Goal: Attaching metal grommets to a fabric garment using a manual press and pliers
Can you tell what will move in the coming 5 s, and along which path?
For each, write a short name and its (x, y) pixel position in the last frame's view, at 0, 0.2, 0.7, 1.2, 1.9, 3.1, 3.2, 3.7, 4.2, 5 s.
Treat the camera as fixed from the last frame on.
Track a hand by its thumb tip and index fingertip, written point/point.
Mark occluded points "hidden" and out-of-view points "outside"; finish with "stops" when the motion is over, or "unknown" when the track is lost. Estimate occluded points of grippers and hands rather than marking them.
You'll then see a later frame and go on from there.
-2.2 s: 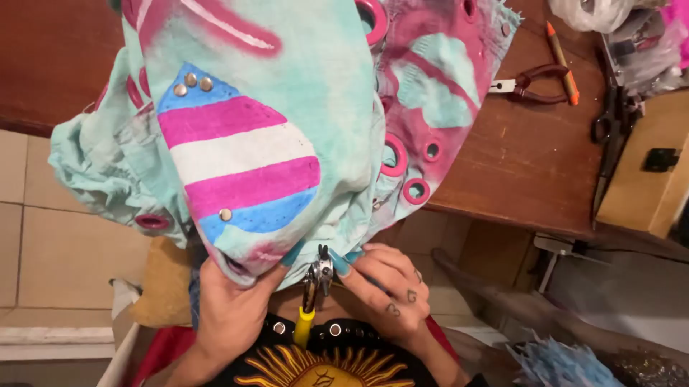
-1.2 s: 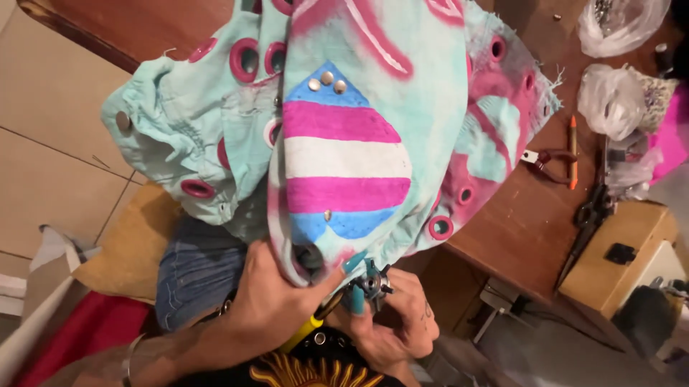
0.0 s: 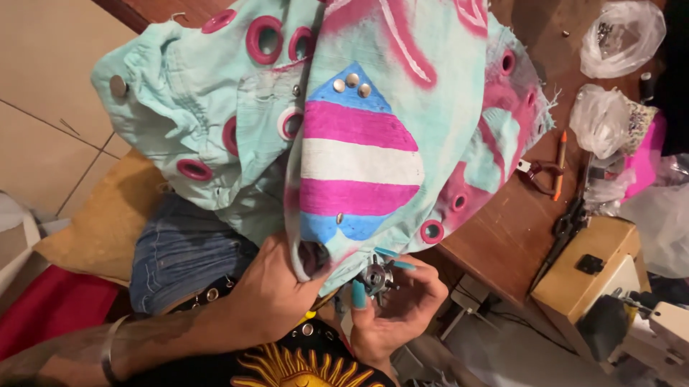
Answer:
painted mint denim garment: (334, 140) (333, 137) (341, 143) (352, 133) (364, 126) (362, 128) (367, 127) (364, 124) (363, 126) (364, 120)
yellow-handled hole punch pliers: (350, 290) (350, 291) (335, 295) (346, 283) (362, 285) (359, 295) (357, 297) (351, 291) (355, 289) (354, 285)
left hand: (339, 265)/(328, 239) (357, 261)/(355, 256) (360, 256)/(350, 232) (370, 267)/(351, 221) (374, 275)/(325, 201) (373, 265)/(363, 222) (378, 262)/(332, 194) (377, 253)/(345, 214) (373, 255)/(319, 191) (364, 267)/(326, 199)
right hand: (365, 286)/(407, 274) (364, 288)/(404, 270) (302, 323)/(328, 282) (309, 316)/(313, 299) (333, 297)/(327, 275) (344, 294)/(345, 275) (336, 296)/(336, 265) (329, 303)/(337, 275) (335, 296)/(340, 265) (333, 297)/(348, 263)

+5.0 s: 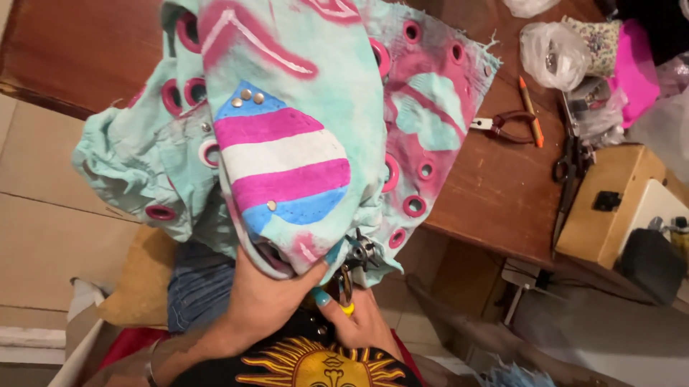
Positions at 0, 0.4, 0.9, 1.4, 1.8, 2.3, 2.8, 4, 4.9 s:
left hand: (326, 260)/(281, 210) (325, 265)/(295, 228) (322, 263)/(292, 229) (322, 261)/(282, 215) (327, 255)/(260, 193) (326, 248)/(285, 198) (324, 243)/(284, 197) (326, 248)/(267, 192) (324, 246)/(280, 196)
right hand: (324, 296)/(340, 264) (323, 294)/(324, 273) (328, 296)/(335, 283) (326, 296)/(327, 275) (321, 282)/(329, 246) (326, 294)/(339, 272) (326, 291)/(342, 265) (319, 279)/(318, 256) (326, 284)/(330, 253)

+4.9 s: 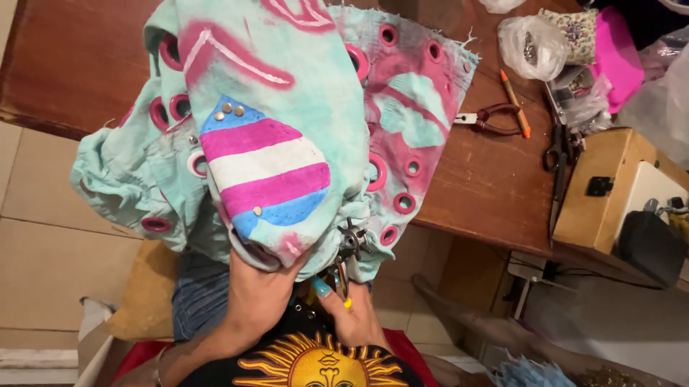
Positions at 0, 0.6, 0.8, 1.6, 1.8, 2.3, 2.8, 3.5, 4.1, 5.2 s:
left hand: (315, 247)/(271, 200) (310, 257)/(282, 209) (311, 254)/(287, 216) (307, 239)/(275, 213) (304, 240)/(257, 199) (305, 258)/(254, 247) (313, 239)/(261, 194) (309, 248)/(252, 238) (306, 246)/(265, 210) (308, 246)/(257, 235)
right hand: (321, 285)/(326, 255) (323, 280)/(311, 299) (324, 280)/(319, 288) (317, 279)/(323, 249) (316, 284)/(312, 286) (317, 282)/(303, 299) (321, 283)/(335, 306) (324, 278)/(330, 298) (322, 279)/(299, 287) (330, 276)/(325, 276)

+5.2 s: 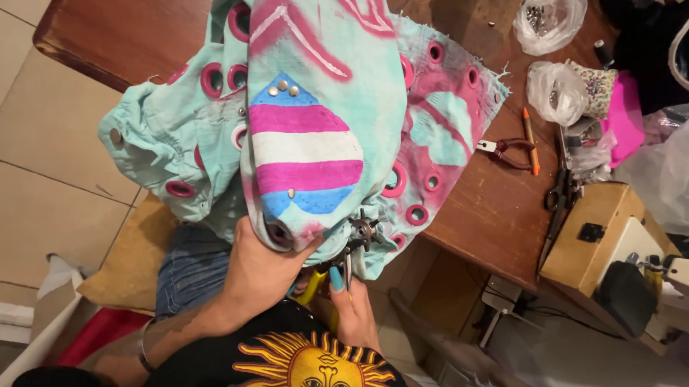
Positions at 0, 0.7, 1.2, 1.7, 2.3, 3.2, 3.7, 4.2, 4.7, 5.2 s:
painted mint denim garment: (305, 127) (303, 129) (303, 130) (304, 132) (302, 128) (335, 116) (431, 66) (387, 15) (354, 19) (366, 5)
yellow-handled hole punch pliers: (343, 267) (344, 268) (341, 267) (339, 271) (341, 270) (356, 284) (525, 258) (502, 207) (501, 200) (510, 214)
left hand: (321, 242)/(269, 223) (321, 242)/(276, 223) (315, 245)/(264, 233) (313, 251)/(260, 233) (320, 239)/(275, 205) (353, 149)/(322, 124) outside outside outside outside
right hand: (337, 275)/(327, 275) (333, 279)/(305, 292) (329, 272)/(306, 301) (328, 276)/(309, 305) (336, 275)/(305, 288) (350, 308)/(329, 302) (523, 271)/(536, 257) (507, 216)/(564, 212) (509, 210)/(545, 206) (428, 80)/(449, 16)

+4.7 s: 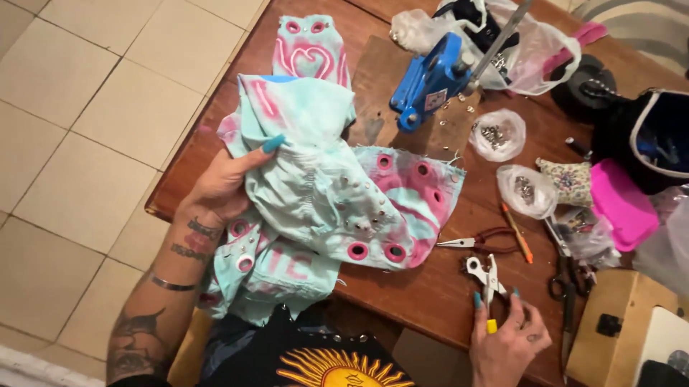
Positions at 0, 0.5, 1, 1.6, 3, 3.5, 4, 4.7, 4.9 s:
painted mint denim garment: (312, 183) (310, 181) (315, 177) (310, 193) (169, 300) outside outside (390, 312) (377, 308)
yellow-handled hole punch pliers: (490, 290) (497, 305) stops
left hand: (271, 151)/(280, 137) (278, 146)/(286, 146) (262, 165)/(273, 142) (233, 156)/(259, 134) unknown
right hand: (484, 302)/(515, 299) (339, 227)/(353, 187) (391, 240)/(390, 231) (370, 255)/(374, 226) unknown

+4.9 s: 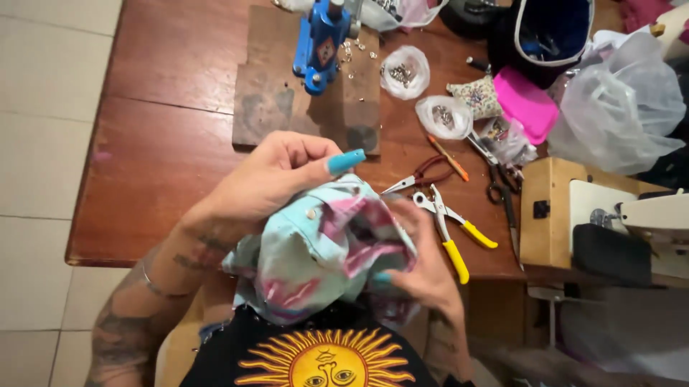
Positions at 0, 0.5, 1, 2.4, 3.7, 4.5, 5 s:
painted mint denim garment: (323, 253) (377, 332) (320, 334) (308, 221) (326, 193) stops
left hand: (356, 167)/(350, 187) (277, 309)/(288, 302) (319, 268)/(345, 261) (282, 173)/(291, 172) (321, 154)/(332, 171) (311, 202)/(315, 190) (316, 200)/(305, 190)
right hand: (377, 281)/(397, 202) (408, 307)/(409, 288) (471, 250)/(430, 203) (364, 92)/(361, 88) (364, 56)/(366, 81) (345, 51)/(356, 78) (343, 53)/(352, 79)

